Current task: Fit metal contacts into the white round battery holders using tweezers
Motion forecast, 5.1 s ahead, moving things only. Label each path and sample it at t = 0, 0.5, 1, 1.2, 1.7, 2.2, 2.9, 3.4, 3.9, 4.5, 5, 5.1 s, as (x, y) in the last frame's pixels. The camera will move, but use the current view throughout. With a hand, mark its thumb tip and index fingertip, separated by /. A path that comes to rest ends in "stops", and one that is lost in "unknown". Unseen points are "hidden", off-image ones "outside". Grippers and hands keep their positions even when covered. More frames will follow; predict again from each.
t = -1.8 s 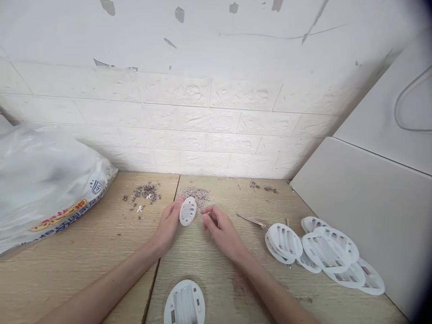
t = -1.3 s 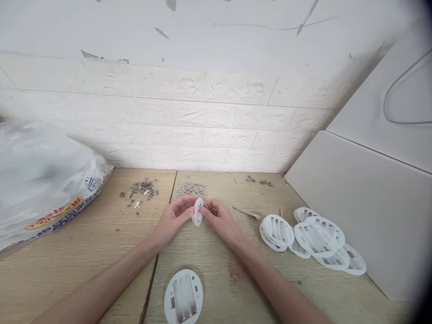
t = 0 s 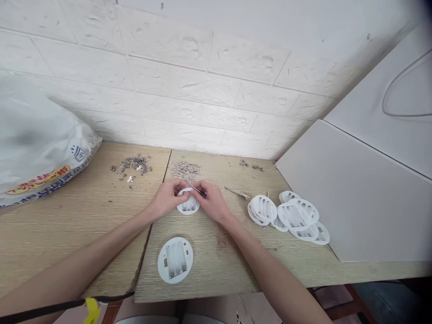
white round battery holder: (188, 202) (189, 204) (188, 203) (188, 203) (192, 183) (180, 177) (182, 179) (182, 179) (185, 181) stops
thin metal tool with black handle: (197, 190) (197, 188) (197, 189) (197, 189) (206, 181) (200, 187) stops
left hand: (192, 194)/(191, 192) (193, 195)/(194, 195) (192, 197)/(192, 196) (192, 197)/(192, 196) (187, 179)/(191, 172) (175, 165)/(184, 169) (179, 170)/(187, 176) (178, 168)/(186, 176) (181, 171)/(187, 180) (184, 173)/(189, 178) (186, 176)/(192, 177) (187, 176)/(192, 178)
right hand: (193, 191)/(191, 191) (195, 196)/(194, 196) (194, 196)/(193, 197) (193, 196)/(193, 197) (199, 180)/(198, 183) (200, 188)/(195, 193) (201, 189)/(201, 199) (202, 189)/(203, 198) (201, 191)/(200, 199) (204, 187)/(203, 194) stops

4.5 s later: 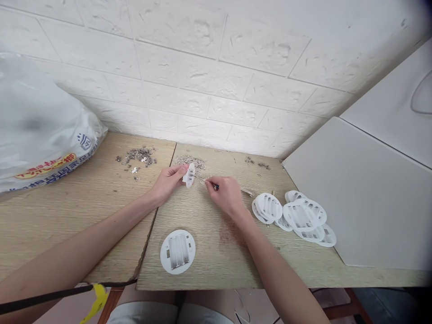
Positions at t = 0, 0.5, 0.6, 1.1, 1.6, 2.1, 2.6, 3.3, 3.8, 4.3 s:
white round battery holder: (190, 175) (190, 176) (191, 176) (191, 177) (189, 171) (195, 185) (195, 187) (195, 193) (193, 201) (193, 201)
thin metal tool with black handle: (207, 182) (204, 184) (204, 183) (203, 182) (209, 179) (210, 178) (206, 182) (201, 180) (199, 186) (199, 185)
left hand: (189, 166)/(194, 172) (191, 169)/(196, 171) (192, 169)/(196, 172) (193, 168)/(195, 175) (182, 158)/(191, 164) (199, 180)/(194, 175) (197, 183)/(197, 182) (196, 184)/(195, 185) (193, 193)/(194, 195) (194, 193)/(195, 195)
right hand: (208, 182)/(207, 189) (208, 184)/(207, 191) (209, 185)/(207, 192) (211, 187)/(206, 191) (206, 176)/(203, 182) (205, 178)/(202, 178) (203, 181)/(198, 179) (202, 186)/(202, 188) (199, 196)/(199, 196) (199, 196)/(199, 196)

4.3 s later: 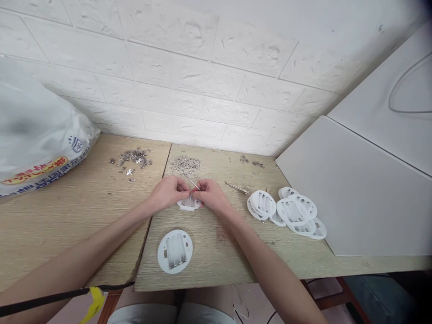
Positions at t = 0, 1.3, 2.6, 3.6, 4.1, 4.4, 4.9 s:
white round battery holder: (189, 201) (188, 201) (185, 201) (264, 199) (270, 201) stops
white round battery holder: (175, 251) (175, 251) (175, 251) (174, 252) (188, 207) (189, 203) (188, 200)
thin metal tool with black handle: (194, 185) (203, 189) (200, 186) (277, 191) (244, 152) (241, 158) (227, 149)
left hand: (190, 193)/(191, 195) (188, 188)/(189, 191) (185, 185)/(183, 190) (187, 246)/(188, 228) (187, 196)/(191, 191) (188, 195)/(193, 190) (185, 194)/(191, 184)
right hand: (195, 196)/(195, 196) (204, 191)/(202, 193) (201, 190)/(198, 188) (275, 192)/(276, 191) (247, 160)/(242, 159) (239, 161)/(239, 160) (228, 155)/(225, 155)

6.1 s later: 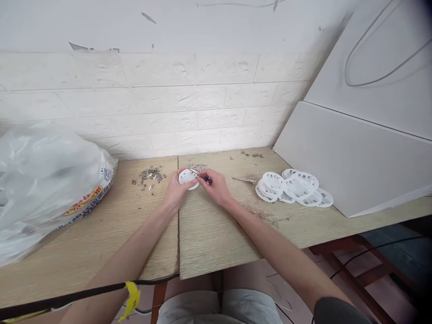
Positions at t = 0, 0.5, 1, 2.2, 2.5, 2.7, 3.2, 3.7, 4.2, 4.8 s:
white round battery holder: (188, 179) (190, 181) (194, 183) (196, 189) stops
thin metal tool with black handle: (201, 176) (208, 169) (210, 166) (201, 180) (200, 181) (200, 182) (204, 180) (204, 181) (201, 184) (201, 185)
left hand: (197, 180)/(186, 169) (190, 184)/(187, 170) (198, 183)/(192, 173) (197, 187)/(202, 188) (196, 188)/(202, 190) (195, 189)/(202, 190) stops
right hand: (199, 179)/(196, 177) (202, 173)/(203, 174) (204, 172)/(203, 170) (197, 185)/(196, 186) (197, 186)/(195, 187) (197, 186)/(194, 188) (202, 184)/(200, 186) (202, 186)/(199, 187) (201, 186)/(200, 188) (200, 188)/(203, 191)

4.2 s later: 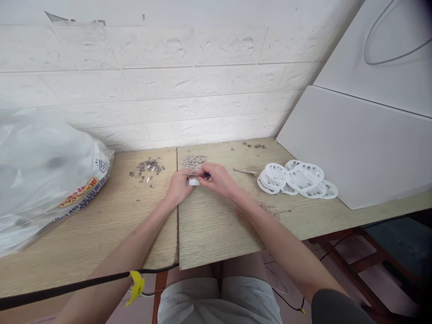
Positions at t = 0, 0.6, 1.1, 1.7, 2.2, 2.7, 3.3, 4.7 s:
thin metal tool with black handle: (200, 176) (200, 177) (200, 179) (201, 174) (201, 173) (200, 175) (206, 167) (206, 168)
left hand: (193, 180)/(202, 176) (194, 181)/(200, 179) (196, 180)/(201, 178) (192, 180)/(198, 181) (192, 180)/(197, 181) (194, 180)/(197, 182) (195, 181)/(199, 181) (200, 170)/(204, 172)
right hand: (201, 177)/(200, 179) (199, 180)/(203, 182) (199, 182)/(201, 184) (198, 178)/(198, 180) (198, 176)/(199, 179) (198, 179)/(198, 182) (202, 171)/(204, 175) (201, 168)/(200, 170)

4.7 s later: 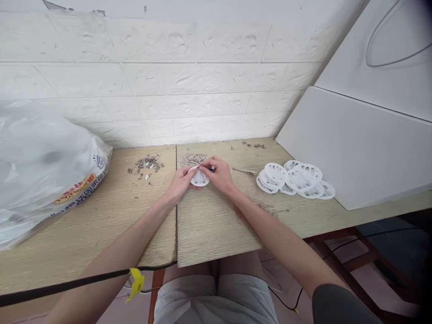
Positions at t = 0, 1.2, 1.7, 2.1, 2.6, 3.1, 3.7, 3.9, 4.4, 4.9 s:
white round battery holder: (199, 176) (198, 182) (198, 180) (200, 169) (186, 167) (185, 167) (186, 168) (186, 169) (188, 173) (189, 171)
thin metal tool with black handle: (206, 167) (204, 161) (204, 163) (211, 161) (205, 170) (206, 170) (205, 172) (205, 172) (201, 174) (205, 171)
left hand: (200, 168)/(204, 170) (201, 173)/(203, 174) (201, 172)/(202, 171) (194, 162)/(200, 163) (180, 154)/(186, 161) (180, 154)/(186, 162) (182, 154)/(188, 163) (185, 155)/(189, 167) (191, 159)/(190, 173) (189, 157)/(192, 171)
right hand: (201, 167)/(199, 168) (199, 172)/(201, 168) (199, 172)/(201, 169) (204, 164)/(205, 164) (204, 169)/(209, 178) (204, 170)/(208, 178) (204, 171)/(207, 178) (204, 172)/(206, 177) (201, 174)/(205, 178) (204, 170)/(208, 177)

